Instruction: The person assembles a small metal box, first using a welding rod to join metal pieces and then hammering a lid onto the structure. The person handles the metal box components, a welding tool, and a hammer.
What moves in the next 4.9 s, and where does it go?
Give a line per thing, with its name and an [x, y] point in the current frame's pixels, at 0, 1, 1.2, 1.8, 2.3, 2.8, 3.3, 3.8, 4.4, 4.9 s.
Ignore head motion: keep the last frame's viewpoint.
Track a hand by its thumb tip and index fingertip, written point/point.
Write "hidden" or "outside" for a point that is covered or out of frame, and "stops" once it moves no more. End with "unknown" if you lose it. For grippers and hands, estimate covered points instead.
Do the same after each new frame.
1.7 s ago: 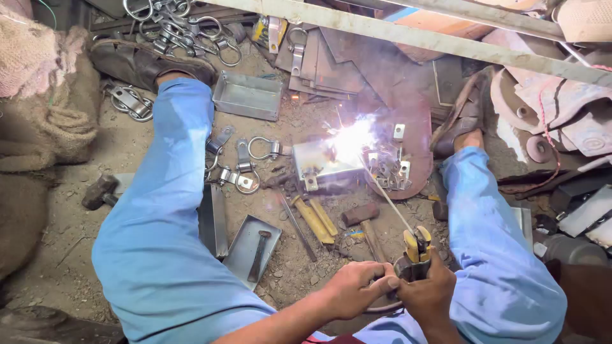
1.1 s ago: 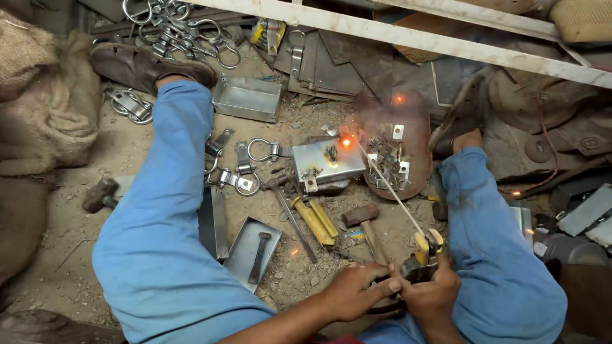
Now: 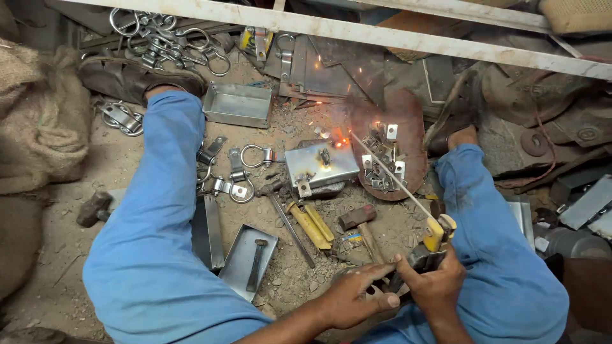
yellow and black welding electrode holder with rod: [430, 248] [424, 245] [425, 245] [441, 248] [447, 249] [438, 249] [436, 244] [451, 249] [434, 237] [452, 233]
left hand: [396, 303]/[393, 264] [397, 301]/[393, 264] [397, 301]/[390, 265] [395, 299]/[394, 265] [348, 324]/[331, 317] [325, 330]/[314, 322] [336, 323]/[321, 322] [352, 328]/[334, 323] [323, 257]/[317, 252] [282, 186]/[281, 183]
right hand: [398, 255]/[423, 246] [395, 257]/[417, 243] [394, 257]/[420, 245] [406, 254]/[429, 249] [409, 255]/[431, 249] [401, 262]/[422, 252] [401, 254]/[423, 251] [412, 258]/[437, 254] [398, 245]/[421, 238] [415, 240]/[435, 237]

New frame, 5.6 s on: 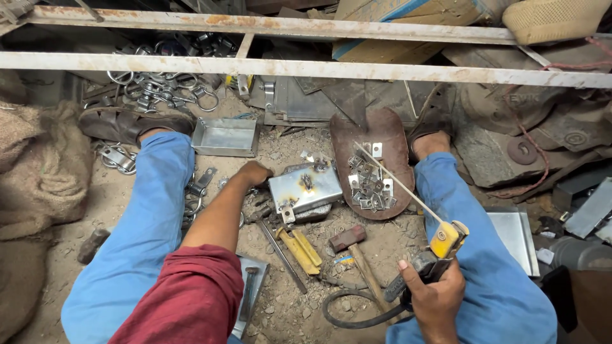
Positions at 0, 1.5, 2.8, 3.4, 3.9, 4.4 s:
yellow and black welding electrode holder with rod: [440, 254] [431, 260] [405, 266] [401, 253] [377, 263] [364, 268]
metal box with welded latch tabs: [305, 189] [439, 233] outside hidden hidden hidden
left hand: [273, 172]/[264, 175] [341, 195]/[322, 184] outside [256, 277]/[248, 273] [262, 280]/[257, 272] [257, 264]/[238, 263]
right hand: [403, 262]/[422, 256] [379, 263]/[399, 249] [360, 270]/[381, 256] [393, 251]/[391, 248] [375, 257]/[370, 259] [358, 281]/[363, 253]

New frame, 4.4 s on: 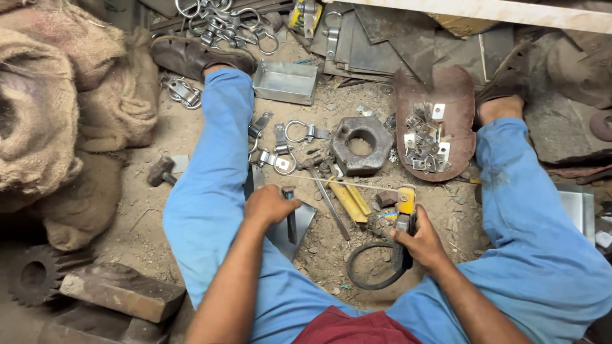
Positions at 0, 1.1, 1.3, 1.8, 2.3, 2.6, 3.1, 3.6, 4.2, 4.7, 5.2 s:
yellow and black welding electrode holder with rod: [405, 216] [438, 182] [439, 156] [429, 143] [433, 147] stops
plain open sheet-metal box: [292, 227] [292, 227] [292, 227] [292, 227] [292, 227] [300, 217] [281, 195] [285, 194] [329, 132] [370, 142] [366, 142]
long dark bolt: [291, 216] [316, 260] stops
small ball-peen hammer with metal handle: [327, 199] [327, 199] [327, 199] [327, 199] [327, 199] [327, 199] [316, 187] [316, 182] [398, 138] [444, 142] [490, 137]
left hand: [297, 203]/[278, 201] [296, 203]/[289, 197] [281, 205]/[280, 194] [285, 197]/[286, 192] [294, 199]/[292, 202] [293, 190]/[291, 191] [285, 202]/[283, 173] [274, 186]/[280, 169] [292, 137]/[304, 113] [364, 126]/[374, 112] [364, 130]/[368, 121]
right hand: [394, 232]/[401, 208] [445, 171]/[440, 175] [446, 146]/[439, 147] [435, 147]/[435, 141] [403, 227]/[408, 223] [370, 258]/[375, 248] [332, 217]/[325, 207] [331, 207]/[326, 192] [399, 155]/[396, 149] [445, 168]/[435, 169] [485, 174]/[485, 146]

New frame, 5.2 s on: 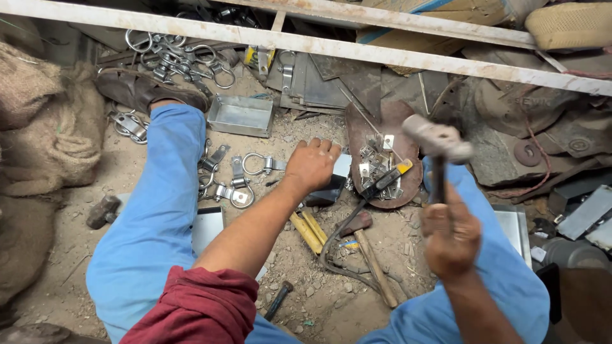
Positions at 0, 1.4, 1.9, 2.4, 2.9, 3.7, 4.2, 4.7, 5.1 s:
small ball-peen hammer with metal handle: [438, 177] [378, 182] [407, 169] [384, 181] [399, 167] [398, 177] [382, 187] stops
right hand: [438, 208]/[436, 180] [386, 212]/[383, 183] [395, 199]/[400, 173] [383, 207]/[382, 179] [395, 199]/[400, 170] [386, 205]/[391, 177] [379, 213]/[378, 186] [376, 215]/[377, 184] [382, 216]/[383, 187]

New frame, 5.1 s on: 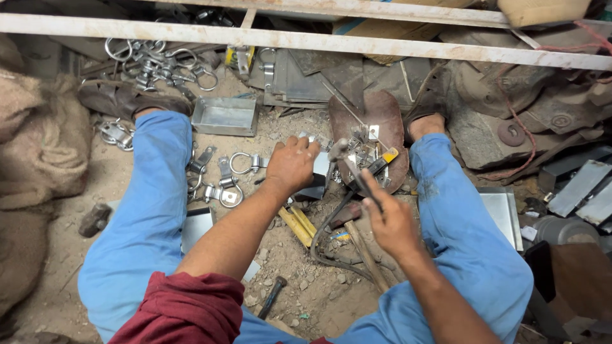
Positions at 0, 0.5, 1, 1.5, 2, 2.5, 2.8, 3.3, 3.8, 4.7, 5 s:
plain open sheet-metal box: [313, 175] [314, 175] [317, 171] [311, 175] [307, 173] [312, 147] [306, 154] [314, 162] [313, 164] [311, 170] [310, 169]
small ball-peen hammer with metal handle: [357, 176] [371, 157] [365, 165] [358, 181] [374, 178] [373, 181] [376, 178] [375, 171] [377, 158] [359, 155] [362, 159]
left hand: [308, 163]/[312, 150] [307, 161]/[311, 151] [309, 155]/[312, 148] [306, 156]/[308, 148] [307, 164]/[323, 136] [323, 137]/[299, 109] [316, 132]/[307, 124] [322, 133]/[306, 147] [323, 134]/[300, 149] [321, 141]/[301, 151] [321, 142]/[311, 143]
right hand: [367, 204]/[367, 176] [380, 191]/[379, 163] [373, 195]/[371, 168] [372, 212]/[366, 186] [380, 204]/[384, 177] [379, 205]/[380, 179] [382, 204]/[384, 176] [381, 200]/[382, 174] [387, 192]/[385, 164] [367, 186]/[365, 158] [370, 190]/[368, 162]

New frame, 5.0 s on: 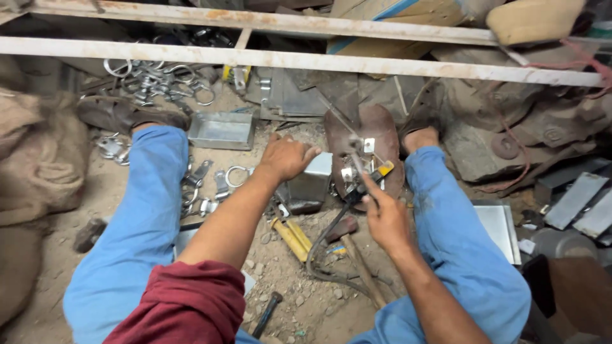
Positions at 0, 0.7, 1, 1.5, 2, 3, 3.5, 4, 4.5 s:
plain open sheet-metal box: [309, 178] [287, 160] [283, 164] [294, 169] [293, 171] [295, 171] [292, 173] [291, 172] [281, 180]
small ball-peen hammer with metal handle: [359, 168] [365, 182] [360, 184] [352, 182] [348, 185] [339, 197] [341, 192] [342, 186] [361, 173]
left hand: [320, 151]/[309, 152] [314, 176]/[310, 182] [311, 182]/[309, 179] [302, 196]/[306, 195] [306, 159]/[300, 153] [310, 159]/[304, 155] [309, 162]/[303, 157] [307, 165]/[301, 160] [311, 183]/[305, 156]
right hand: [366, 198]/[365, 171] [370, 206]/[368, 180] [367, 204]/[374, 182] [359, 201]/[361, 201] [354, 200]/[356, 209] [346, 211]/[352, 218] [346, 204]/[353, 214] [346, 199]/[353, 209] [365, 189]/[367, 202]

